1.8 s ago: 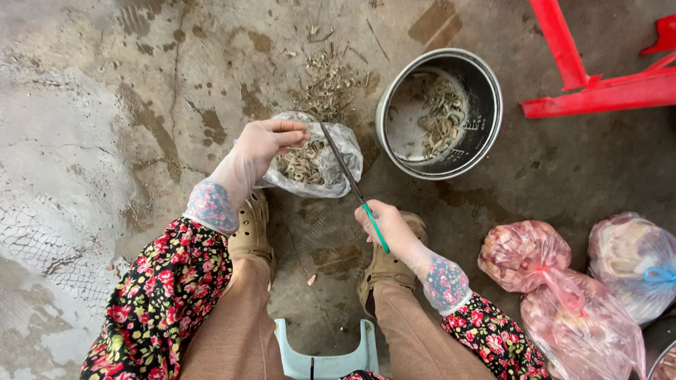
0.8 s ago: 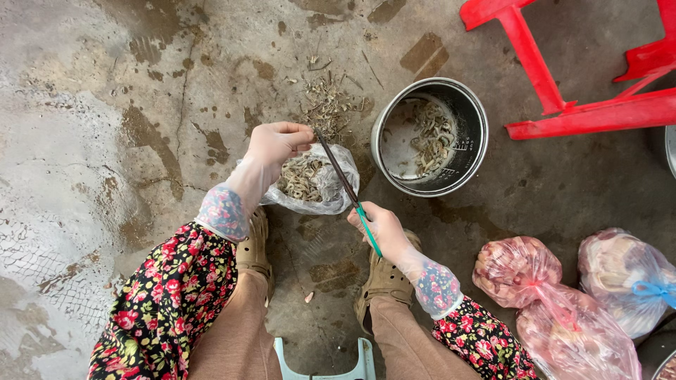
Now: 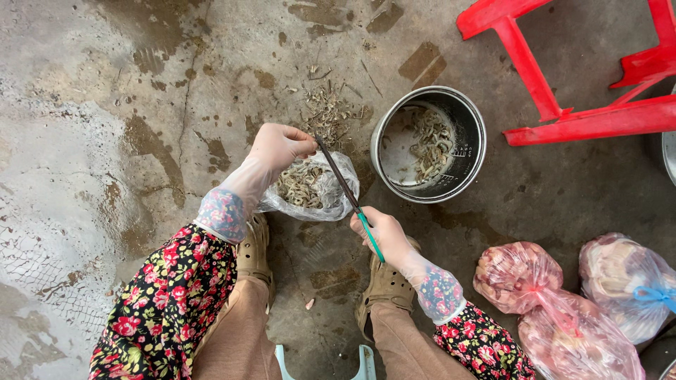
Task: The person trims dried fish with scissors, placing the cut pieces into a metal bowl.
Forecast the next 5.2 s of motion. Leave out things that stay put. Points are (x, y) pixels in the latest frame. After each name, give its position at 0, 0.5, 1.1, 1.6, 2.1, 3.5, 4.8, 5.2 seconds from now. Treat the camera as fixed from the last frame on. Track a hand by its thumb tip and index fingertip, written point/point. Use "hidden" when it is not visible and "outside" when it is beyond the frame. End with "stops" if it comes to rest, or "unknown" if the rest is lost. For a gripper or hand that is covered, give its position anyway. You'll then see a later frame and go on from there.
green-handled scissors: (353, 204) (363, 201) (366, 199) (362, 207) (366, 207) (358, 207) (363, 201) (361, 201)
clear plastic bag of dried fish: (309, 186) (309, 186) (300, 175) (307, 184) stops
small dried fish: hidden hidden hidden hidden hidden (307, 136) (316, 126) (317, 127)
left hand: (313, 147)/(312, 146) (355, 152)/(351, 142) (306, 201)/(307, 200) (305, 238)/(310, 234) (311, 167)/(312, 161) (304, 141)/(303, 126) (318, 135)/(315, 108) (319, 133)/(314, 106)
right hand: (350, 221)/(354, 225) (359, 208)/(360, 226) (360, 205)/(363, 224) (356, 214)/(362, 233) (361, 214)/(366, 234) (358, 224)/(354, 221) (358, 218)/(362, 218) (356, 221)/(363, 217)

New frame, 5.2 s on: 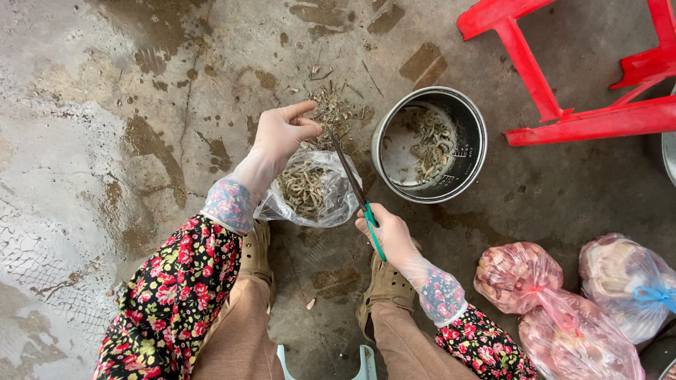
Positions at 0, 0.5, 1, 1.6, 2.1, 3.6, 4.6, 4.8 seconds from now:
green-handled scissors: (360, 199) (360, 194) (360, 192) (365, 190) (363, 188) (362, 180) (387, 154) (380, 157)
small dried fish: (316, 126) (319, 125) (318, 126) (388, 127) hidden hidden hidden hidden
small dried fish: hidden hidden hidden hidden hidden (317, 178) (357, 173) (353, 162)
left hand: (317, 131)/(313, 105) (318, 131)/(316, 112) (319, 133)/(313, 110) (374, 146)/(376, 119) (281, 118)/(284, 124) (312, 181)/(309, 177) (350, 178)/(353, 174) (343, 159)/(348, 159)
right hand: (355, 220)/(363, 216) (355, 219)/(372, 209) (355, 219)/(373, 204) (357, 203)/(372, 215) (352, 195)/(367, 209) (350, 206)/(358, 196) (361, 176)/(370, 167) (361, 181)/(368, 173)

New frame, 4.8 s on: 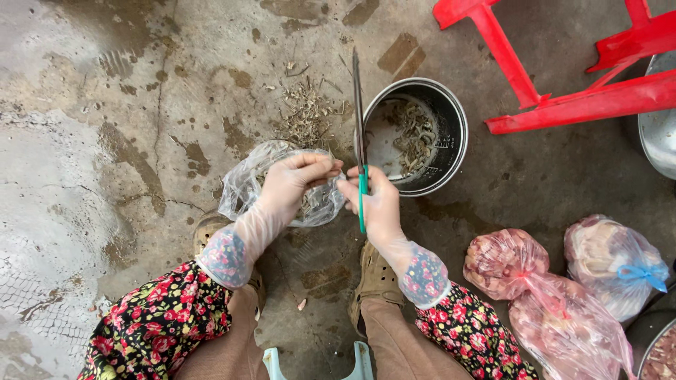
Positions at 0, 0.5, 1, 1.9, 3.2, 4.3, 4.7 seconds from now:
green-handled scissors: (362, 158) (349, 193) (342, 198) (351, 194) (342, 190) (346, 196) (356, 190)
small dried fish: (335, 165) (306, 132) (302, 133) (301, 134) (300, 132) hidden hidden
left hand: (324, 163)/(331, 162) (294, 131)/(299, 127) (291, 132)/(294, 128) (296, 136)/(294, 129) (295, 134)/(296, 126) (372, 157)/(372, 117) (270, 139)/(277, 138)
right hand: (344, 183)/(352, 175) (354, 219)/(345, 206) (341, 225)/(339, 207) (348, 212)/(349, 220) (332, 230)/(356, 202) (335, 211)/(350, 217) (341, 198)/(355, 202)

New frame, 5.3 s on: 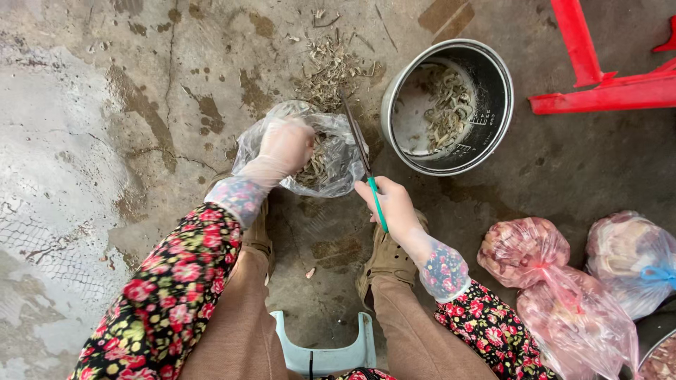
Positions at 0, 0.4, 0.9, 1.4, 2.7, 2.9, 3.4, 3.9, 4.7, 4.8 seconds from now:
green-handled scissors: (368, 171) (360, 178) (355, 183) (351, 184) (370, 172) (369, 174) (363, 180) (366, 176) (361, 175) (358, 174)
small dried fish: hidden (303, 132) (300, 120) (299, 116) (298, 118) (292, 123) hidden hidden hidden hidden
left hand: (303, 143)/(304, 141) (298, 133)/(299, 131) (293, 130)/(293, 120) (296, 133)/(293, 107) (299, 122)/(295, 122) (287, 127)/(292, 125) (393, 151)/(409, 109) (290, 119)/(291, 117) (294, 100)/(300, 96) (296, 100)/(300, 94)
right hand: (358, 183)/(364, 197) (355, 189)/(358, 204) (355, 201)/(359, 208) (349, 210)/(357, 202) (364, 186)/(372, 206) (363, 186)/(373, 208) (354, 187)/(365, 205) (359, 186)/(370, 203) (358, 191)/(358, 199) (359, 192)/(357, 199)

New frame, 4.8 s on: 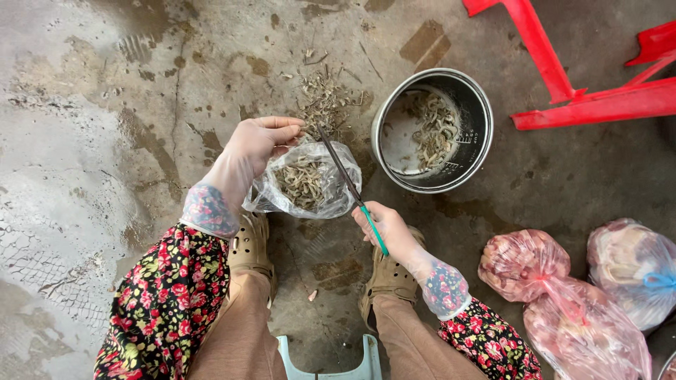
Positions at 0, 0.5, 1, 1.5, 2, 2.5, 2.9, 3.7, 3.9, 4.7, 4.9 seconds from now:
small dried fish: hidden hidden hidden hidden hidden hidden hidden (309, 153) (309, 144) (312, 139) (313, 140)
left hand: (296, 128)/(300, 123) (304, 135)/(302, 114) (311, 137)/(308, 121) (372, 150)/(377, 128) (282, 170)/(281, 171) (280, 178)/(281, 175) (288, 185)/(288, 179) (302, 150)/(302, 148) (301, 143)/(302, 143) (307, 146)/(306, 144) (309, 146)/(308, 145)
right hand: (357, 212)/(356, 220) (355, 219)/(348, 213) (348, 220)/(355, 214) (355, 204)/(359, 218) (357, 206)/(367, 220) (362, 206)/(365, 223) (356, 210)/(366, 229) (356, 226)/(353, 226) (355, 226)/(354, 223) (353, 222)/(358, 217) (353, 222)/(358, 213)

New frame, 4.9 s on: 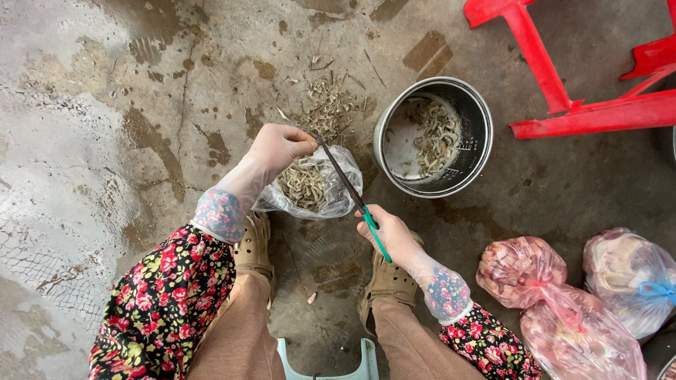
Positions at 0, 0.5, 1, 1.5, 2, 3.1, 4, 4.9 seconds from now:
small pale dried fish: (282, 114) (282, 114) (282, 114) (282, 114) (282, 114) hidden (290, 111) (310, 112)
left hand: (313, 148)/(311, 147) (317, 149)/(314, 146) (313, 132)/(315, 134) (318, 135)/(319, 137) (310, 124)/(311, 128) (341, 103)/(343, 87) (290, 106)/(291, 102) (310, 123)/(302, 99)
right hand: (356, 223)/(360, 215) (360, 220)/(363, 219) (352, 226)/(368, 206) (353, 223)/(373, 208) (354, 223)/(365, 211) (356, 215)/(369, 217) (361, 216)/(368, 218) (354, 208)/(353, 203)

